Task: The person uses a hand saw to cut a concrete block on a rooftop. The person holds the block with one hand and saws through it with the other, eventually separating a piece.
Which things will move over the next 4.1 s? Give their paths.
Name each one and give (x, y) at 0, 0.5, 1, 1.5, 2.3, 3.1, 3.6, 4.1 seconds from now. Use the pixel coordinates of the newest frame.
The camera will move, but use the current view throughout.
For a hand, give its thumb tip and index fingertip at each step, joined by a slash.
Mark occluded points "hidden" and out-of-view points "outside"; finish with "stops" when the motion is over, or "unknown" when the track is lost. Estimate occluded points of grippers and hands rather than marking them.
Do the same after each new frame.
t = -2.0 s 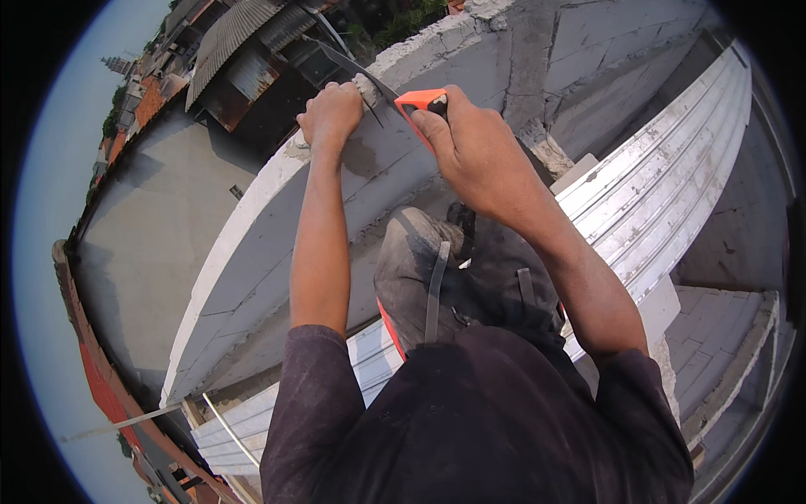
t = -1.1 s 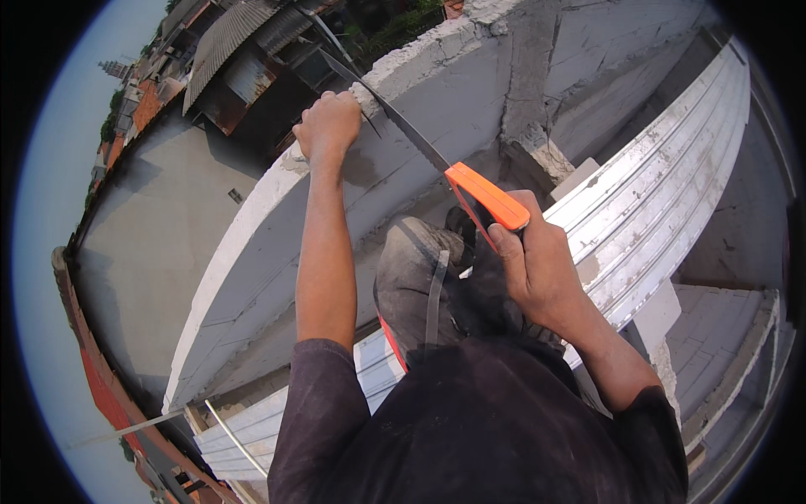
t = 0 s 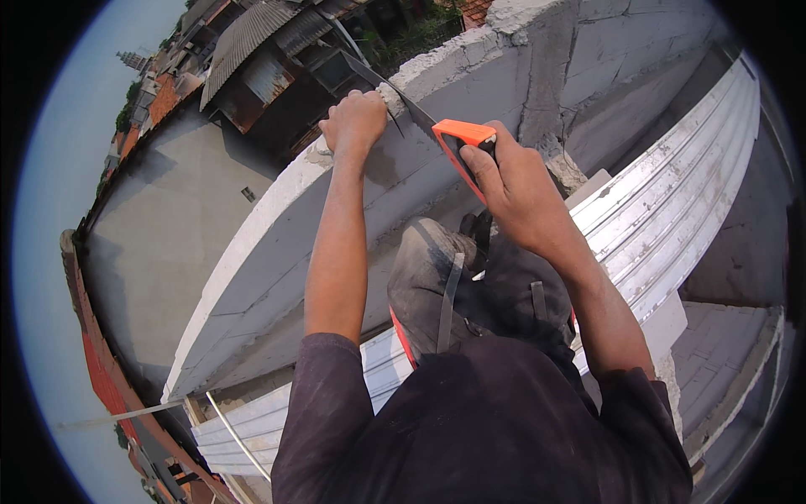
hand saw with orange handle: (432, 129) (431, 131) (432, 130) (428, 119) (502, 221) (434, 133) stops
right hand: (474, 157)/(484, 150) (472, 165)/(485, 156) (473, 160)/(483, 151) (462, 138)/(480, 137) (551, 288)/(545, 260) (475, 165)/(487, 160) (472, 154)/(487, 156) (478, 163)/(488, 161)

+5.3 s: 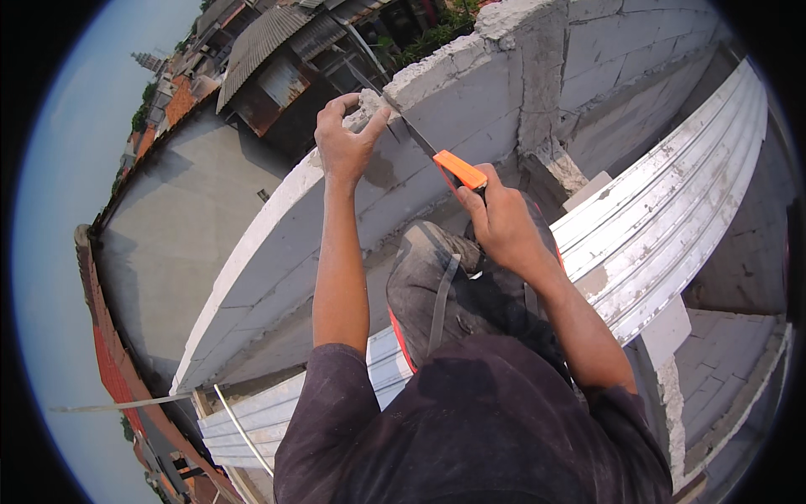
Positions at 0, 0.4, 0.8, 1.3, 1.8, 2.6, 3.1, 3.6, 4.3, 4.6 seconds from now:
hand saw with orange handle: (432, 155) (431, 159) (436, 161) (435, 157) (465, 197) (466, 172) (449, 197) (439, 193) (463, 208) (453, 202)
small rough mortar chunk: (364, 111) (363, 299) hidden hidden hidden hidden hidden hidden hidden hidden
left hand: (389, 111)/(361, 100) (378, 298)/(361, 295) (370, 258)/(347, 251) (390, 147)/(350, 116) (392, 142)/(351, 114) (393, 147)/(355, 112) (394, 146)/(357, 113) stops
right hand: (462, 191)/(473, 179) (467, 194)/(470, 182) (479, 199)/(477, 190) (481, 206)/(478, 196) (508, 257)/(507, 230) (523, 266)/(524, 234) (500, 289)/(501, 245) (486, 266)/(487, 229) (504, 278)/(508, 246) (493, 270)/(496, 241)

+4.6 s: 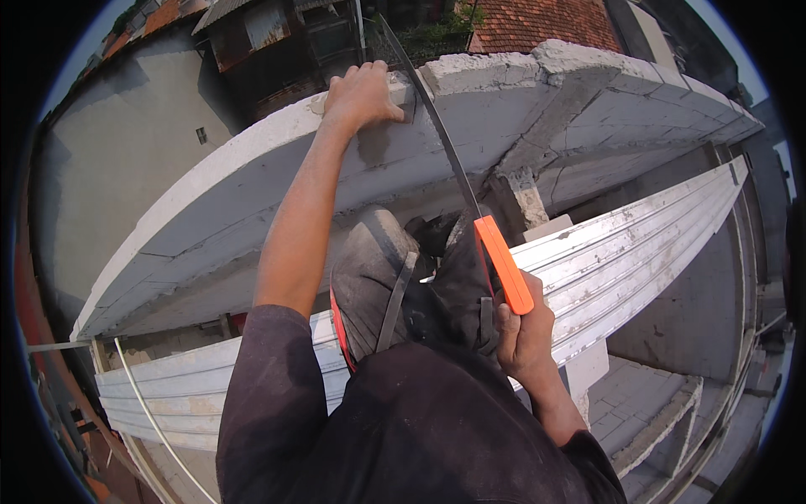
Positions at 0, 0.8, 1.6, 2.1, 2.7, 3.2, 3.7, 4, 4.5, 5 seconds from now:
hand saw with orange handle: (475, 208) (437, 132) (476, 222) (472, 207) (440, 132) (441, 132) (437, 133) (477, 211) (477, 242) (473, 225)
right hand: (501, 288)/(503, 259) (457, 202)/(469, 187) (488, 295)/(498, 267) (485, 289)/(495, 262) (462, 204)/(473, 187) (458, 203)/(471, 190) (450, 202)/(463, 183) (484, 272)/(496, 247) (487, 314)/(497, 285) (481, 302)/(492, 273)

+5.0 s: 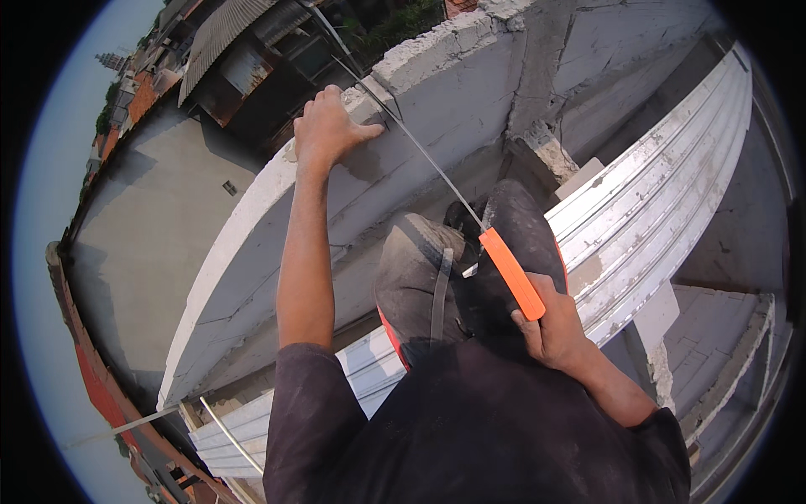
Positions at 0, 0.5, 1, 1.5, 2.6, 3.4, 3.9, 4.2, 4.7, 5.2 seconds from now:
hand saw with orange handle: (477, 220) (512, 211) (564, 202) (527, 202) (451, 170) (441, 164) (445, 166) (452, 179) (467, 199) (476, 218)
thin slice of white concrete block: (379, 93) (379, 93) (408, 140) hidden hidden hidden hidden hidden hidden hidden
left hand: (377, 134)/(337, 103) (390, 129)/(341, 85) (414, 167)/(384, 108) (390, 138)/(352, 83) (368, 138)/(331, 98) stops
right hand: (507, 298)/(511, 265) (560, 350)/(559, 292) (599, 341)/(595, 291) (584, 336)/(571, 288) (512, 226)/(509, 201) (488, 218)/(496, 186) (495, 214)/(501, 190) (504, 226)/(511, 210) (516, 244)/(522, 226) (528, 262)/(526, 247)

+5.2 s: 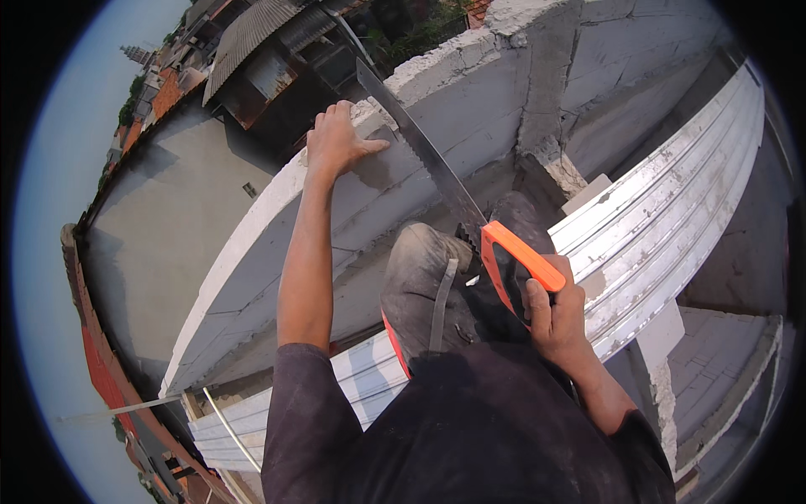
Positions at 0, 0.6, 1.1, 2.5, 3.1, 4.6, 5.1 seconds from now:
hand saw with orange handle: (476, 222) (468, 220) (456, 204) (466, 183) (470, 195) (467, 139) (442, 133)
right hand: (524, 266)/(524, 252) (509, 264)/(512, 248) (496, 250)/(499, 238) (501, 266)/(517, 235) (508, 275)/(519, 239) (512, 183)/(524, 163) (502, 205)/(509, 170)

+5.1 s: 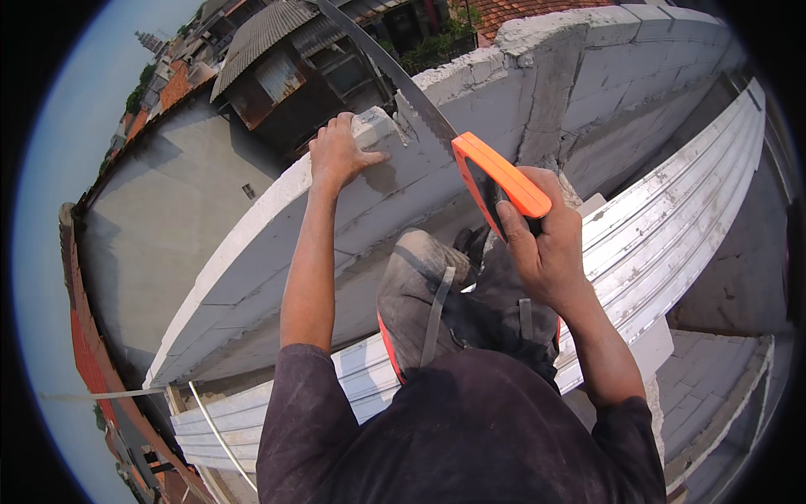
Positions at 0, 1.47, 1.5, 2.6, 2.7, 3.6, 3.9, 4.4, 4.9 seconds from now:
hand saw with orange handle: (451, 139) (455, 179) (450, 170) (447, 175) (452, 187) (441, 160) (441, 150) (430, 163) (425, 155)
right hand: (501, 206)/(509, 175) (492, 219)/(497, 209) (484, 205)/(491, 197) (477, 228)/(489, 207) (478, 242)/(492, 220) (475, 182)/(472, 179) (480, 215)/(491, 183) (452, 214)/(464, 193) (444, 203)/(458, 184)

